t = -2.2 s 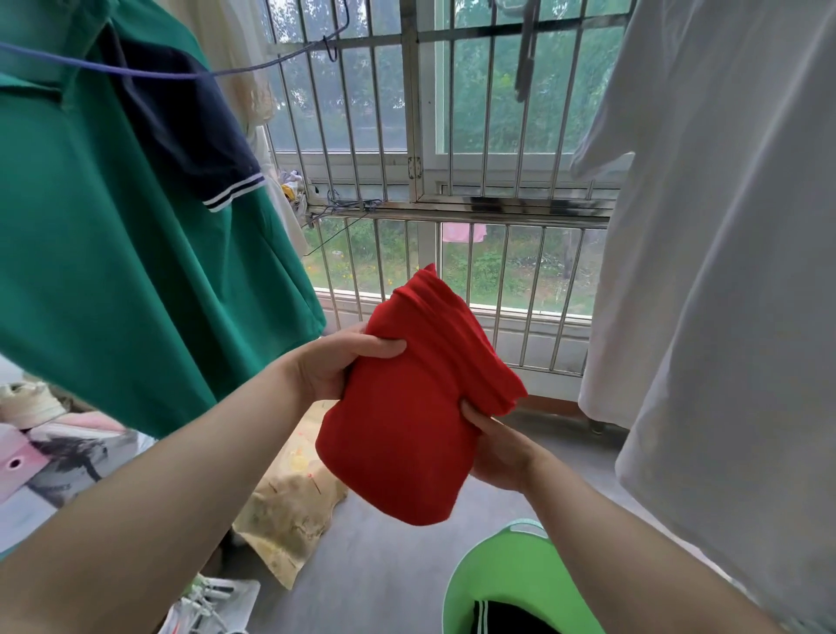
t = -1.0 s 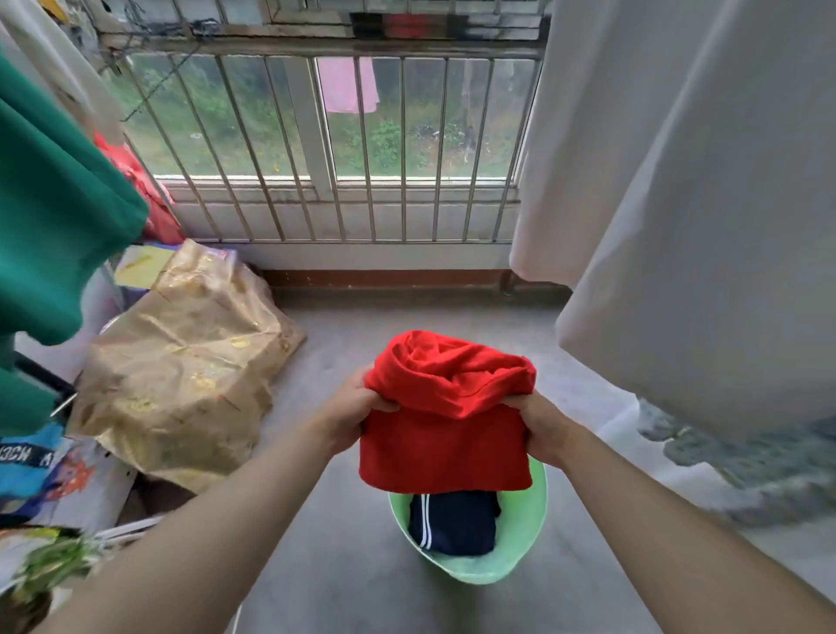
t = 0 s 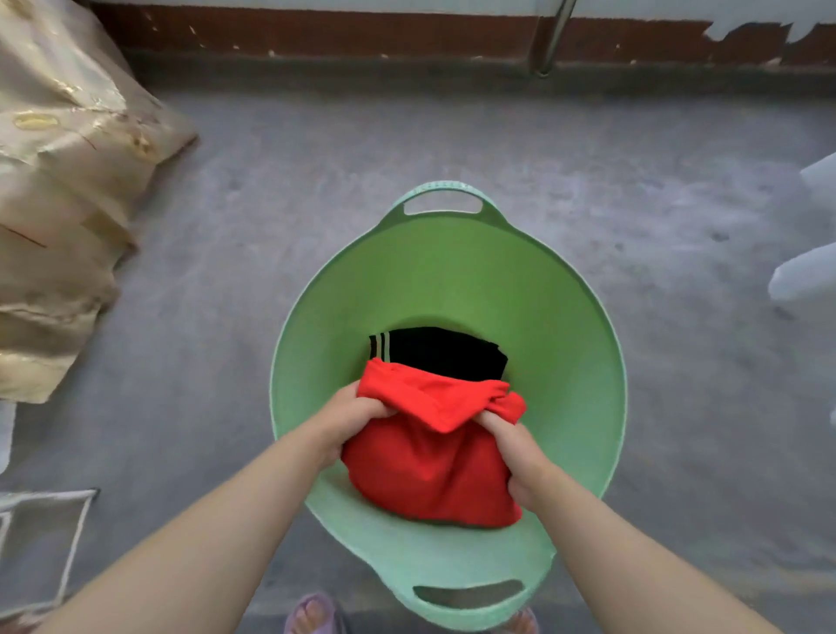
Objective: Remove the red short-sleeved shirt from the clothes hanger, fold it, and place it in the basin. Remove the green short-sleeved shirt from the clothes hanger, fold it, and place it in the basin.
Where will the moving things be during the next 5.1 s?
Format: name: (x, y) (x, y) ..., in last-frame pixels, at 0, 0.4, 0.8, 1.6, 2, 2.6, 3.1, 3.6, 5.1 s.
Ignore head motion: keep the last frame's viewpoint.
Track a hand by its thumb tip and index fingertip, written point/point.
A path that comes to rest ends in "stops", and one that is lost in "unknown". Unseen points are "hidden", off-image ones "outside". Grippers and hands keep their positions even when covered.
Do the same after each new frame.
red short-sleeved shirt: (435, 447) (426, 419) (427, 402) (426, 407) (427, 413) (425, 416) (425, 416) (425, 416) hidden
left hand: (399, 414)/(404, 392) (394, 383)/(404, 369) (398, 331)/(387, 344) (384, 417)/(374, 406) (398, 404)/(421, 360) (402, 369)/(401, 349) (398, 334)/(405, 329) (92, 376)/(101, 377) unknown
right hand: (459, 409)/(458, 410) (458, 400)/(459, 388) (457, 351)/(470, 360) (462, 429)/(472, 376) (444, 398)/(451, 352) (455, 375)/(451, 357) (421, 325)/(411, 330) (183, 343)/(146, 346) unknown

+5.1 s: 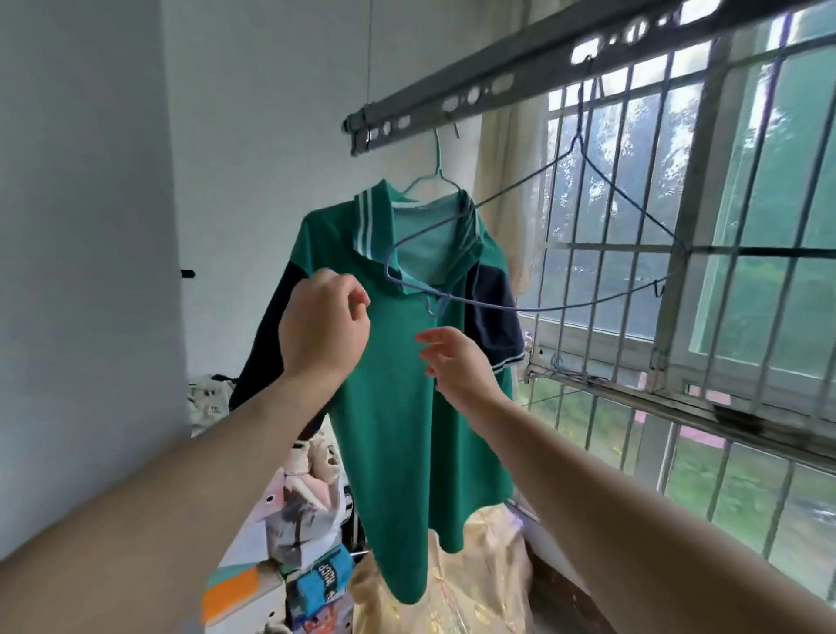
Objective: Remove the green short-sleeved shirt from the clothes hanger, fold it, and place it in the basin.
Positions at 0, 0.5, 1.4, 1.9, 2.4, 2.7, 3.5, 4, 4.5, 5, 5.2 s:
green polo shirt with navy sleeves: (398, 386) (398, 386) (456, 346) (547, 332) (477, 373) (431, 360) (387, 339) (412, 356) (421, 380) (419, 432) (410, 477)
green wire hanger: (436, 186) (436, 186) (436, 186) (465, 166) (457, 175) (441, 185) (435, 202) (433, 205) (444, 206) (461, 204) (440, 258)
left hand: (352, 303)/(361, 303) (401, 237)/(372, 179) (341, 284)/(341, 265) (405, 318)/(411, 323) (403, 316)/(415, 305) (401, 305)/(413, 294) (425, 314)/(443, 308) (427, 326)/(417, 328) (436, 342)/(425, 339) (408, 289)/(399, 295) (413, 329)/(419, 329)
right hand: (430, 353)/(413, 338) (412, 292)/(421, 251) (400, 260)/(399, 286) (431, 286)/(437, 289) (396, 269)/(425, 300) (398, 266)/(405, 278) (445, 258)/(431, 268) (437, 260)/(426, 270) (450, 237)/(436, 254) (441, 286)/(468, 256) (453, 342)/(472, 311)

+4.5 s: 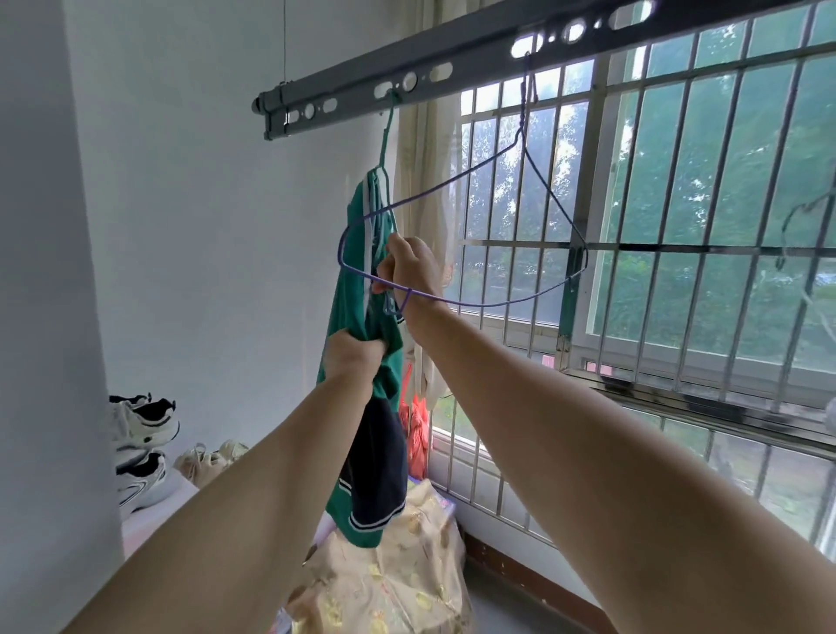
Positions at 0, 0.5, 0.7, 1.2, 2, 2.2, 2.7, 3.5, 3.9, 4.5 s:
green polo shirt with navy sleeves: (366, 379) (368, 432) (361, 479) (421, 563) outside outside outside outside outside outside
green wire hanger: (385, 203) (417, 196) (514, 317) stops
left hand: (382, 340)/(369, 338) (349, 288)/(338, 294) (355, 328)/(361, 328) (436, 421)/(447, 431) (540, 530)/(527, 543) (550, 534)/(547, 549) (542, 540)/(544, 558) (516, 521)/(529, 527) (543, 538)/(555, 544) (529, 537)/(531, 537)
right hand: (394, 235)/(380, 252) (388, 283)/(409, 253) (398, 339)/(413, 308) (457, 541)/(451, 515) (671, 588)/(656, 627) (686, 607)/outside outside (735, 598)/(724, 600) (761, 603)/(744, 586) (724, 633)/outside

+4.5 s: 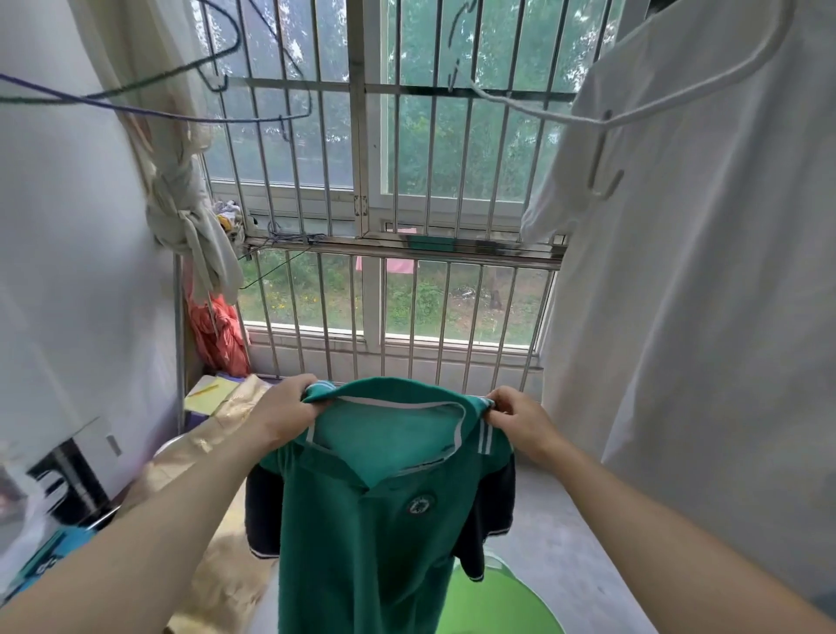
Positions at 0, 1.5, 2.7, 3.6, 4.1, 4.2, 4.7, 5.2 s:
green polo shirt with navy sleeves: (379, 516) (401, 511) (399, 489) (400, 498) (403, 512) (407, 512) (408, 506) (411, 503)
left hand: (329, 398)/(332, 397) (338, 393)/(340, 390) (303, 402)/(318, 391) (339, 412)/(333, 404) (354, 420)/(352, 411) (361, 419)/(357, 411) (416, 423)/(412, 396) (395, 408)/(411, 377)
right hand: (482, 410)/(481, 412) (480, 385)/(492, 400) (491, 407)/(474, 397) (469, 415)/(478, 407) (456, 400)/(461, 397) (460, 397)/(463, 392) (419, 397)/(395, 395) (416, 414)/(436, 375)

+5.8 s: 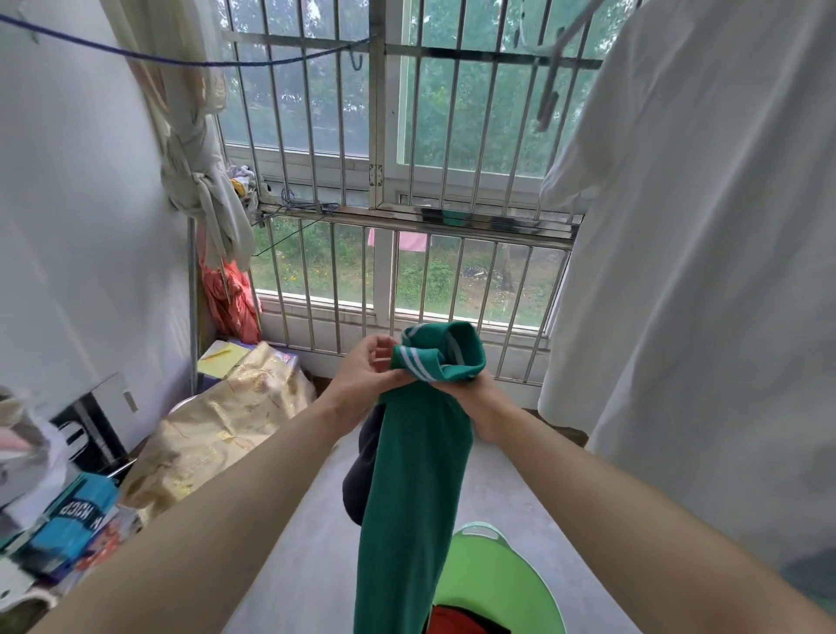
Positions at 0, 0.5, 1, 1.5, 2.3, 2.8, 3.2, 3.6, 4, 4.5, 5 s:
green polo shirt with navy sleeves: (414, 477) (439, 440) (458, 440) (480, 461) (437, 477) (401, 495) (434, 481) (432, 487) (426, 479) (428, 479) (458, 487)
left hand: (419, 374)/(408, 354) (418, 426)/(419, 396) (426, 419)/(434, 398) (459, 443)/(476, 398) (422, 396)/(429, 400) (382, 389)/(394, 402) (419, 435)/(385, 376) (411, 432)/(424, 380) (425, 421)/(426, 386) (433, 409)/(421, 353) (411, 413)/(430, 388)
right hand: (413, 376)/(423, 358) (450, 331)/(456, 319) (483, 326)/(473, 315) (495, 329)/(482, 328) (472, 383)/(460, 399) (437, 436)/(442, 368) (456, 398)/(487, 355) (479, 401)/(452, 377) (450, 462)/(446, 378) (477, 417)/(448, 374) (505, 409)/(466, 408)

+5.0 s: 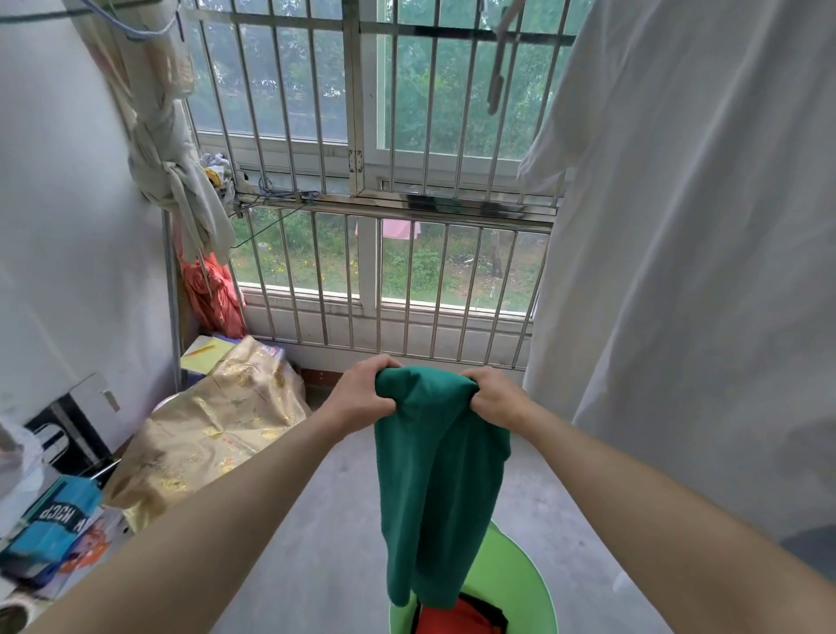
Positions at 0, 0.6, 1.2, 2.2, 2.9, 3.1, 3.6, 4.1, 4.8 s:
green polo shirt with navy sleeves: (438, 477) (434, 495) (404, 472) (387, 447) (354, 453) (356, 485) (400, 480) (418, 444) (427, 472)
left hand: (387, 405)/(407, 379) (425, 452)/(419, 412) (406, 418)/(403, 395) (361, 364)/(379, 336) (362, 401)/(379, 377) (367, 422)/(387, 398) (357, 387)/(352, 373) (329, 384)/(338, 394) (395, 412)/(394, 402)
right hand: (484, 397)/(445, 397) (453, 410)/(436, 408) (459, 388)/(454, 372) (436, 461)/(427, 434) (410, 437)/(440, 367) (409, 450)/(429, 380) (426, 414)/(417, 416) (462, 377)/(443, 383) (475, 372)/(449, 400)

